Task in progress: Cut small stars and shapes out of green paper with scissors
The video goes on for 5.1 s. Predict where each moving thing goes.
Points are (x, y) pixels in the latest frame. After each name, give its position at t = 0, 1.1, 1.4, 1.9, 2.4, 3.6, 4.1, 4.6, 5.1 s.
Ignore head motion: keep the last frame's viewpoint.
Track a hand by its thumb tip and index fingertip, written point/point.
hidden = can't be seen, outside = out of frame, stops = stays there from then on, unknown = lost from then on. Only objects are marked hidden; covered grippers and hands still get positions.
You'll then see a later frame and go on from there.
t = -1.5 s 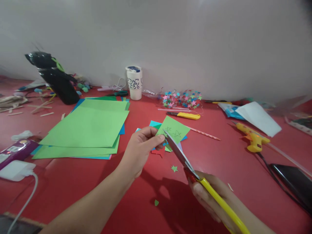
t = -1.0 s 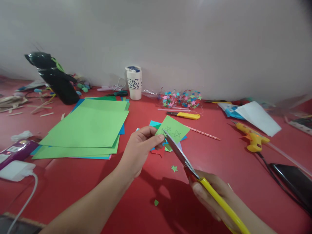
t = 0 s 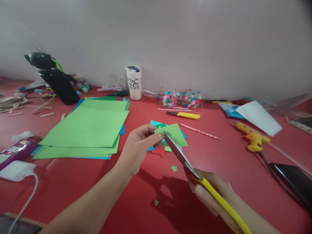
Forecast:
small light green paper with drawn stars: (173, 135) (171, 134) (168, 132) (167, 133) (166, 133) (163, 131) stops

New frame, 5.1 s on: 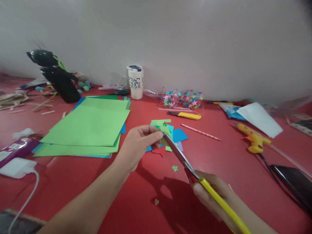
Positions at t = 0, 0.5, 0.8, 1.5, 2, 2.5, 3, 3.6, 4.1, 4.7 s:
small light green paper with drawn stars: (163, 131) (163, 131) (164, 131) (164, 130) (164, 130) (164, 130) (169, 137) (176, 138) stops

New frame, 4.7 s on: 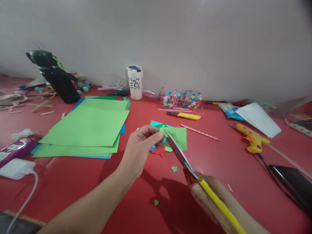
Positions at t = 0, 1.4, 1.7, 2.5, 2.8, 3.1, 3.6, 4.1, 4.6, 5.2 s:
small light green paper with drawn stars: (175, 137) (171, 141) (167, 143) (169, 134) (167, 133) (163, 128) stops
right hand: (190, 180)/(198, 198) (193, 183)/(202, 197) (186, 184)/(202, 195) (182, 181)/(196, 191) (181, 181)/(196, 190) (184, 181)/(196, 191) (188, 184)/(198, 196) (186, 181)/(199, 194) (188, 182)/(197, 194) (189, 183)/(198, 195)

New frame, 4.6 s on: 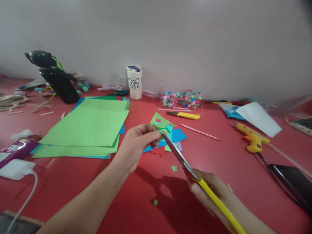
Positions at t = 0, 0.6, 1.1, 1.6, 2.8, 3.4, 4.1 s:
right hand: (187, 181)/(196, 194) (188, 182)/(198, 194) (190, 181)/(200, 195) (190, 180)/(203, 191) (189, 179)/(202, 193) (188, 180)/(200, 193) (190, 182)/(198, 194)

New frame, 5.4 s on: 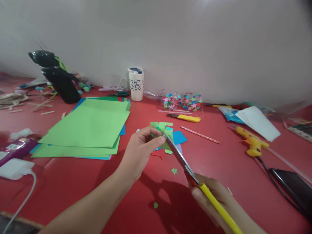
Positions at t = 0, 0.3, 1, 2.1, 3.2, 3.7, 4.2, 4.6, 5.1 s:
yellow-handled scissors: (198, 182) (201, 176) (207, 165) (212, 151) (202, 151) (202, 153) (201, 152) (203, 156) (208, 161)
small light green paper with drawn stars: (162, 133) (162, 133) (187, 164) (193, 151) (179, 155) (178, 163) (172, 143) (179, 153) (182, 154)
left hand: (165, 137)/(163, 139) (166, 137)/(163, 139) (185, 165)/(181, 165) (169, 165)/(172, 168) (187, 163)/(181, 161) (181, 163)/(175, 162) (174, 144)/(167, 144) (183, 156)/(179, 154) (188, 164)/(185, 171)

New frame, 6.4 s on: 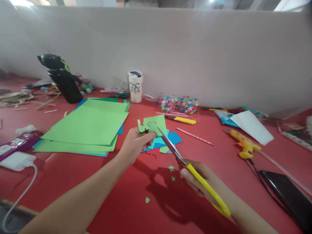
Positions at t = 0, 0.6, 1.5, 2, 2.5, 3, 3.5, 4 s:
left hand: (155, 134)/(150, 142) (158, 132)/(155, 136) (157, 133)/(153, 139) (156, 133)/(152, 139) (157, 133)/(152, 139) (157, 133)/(152, 139) (154, 131)/(150, 136) (156, 132)/(154, 135)
right hand: (179, 167)/(185, 179) (176, 170)/(183, 181) (177, 170)/(186, 182) (176, 170)/(188, 183) (173, 170)/(187, 182) (176, 169)/(188, 182) (173, 171)/(187, 181) (178, 170)/(184, 182)

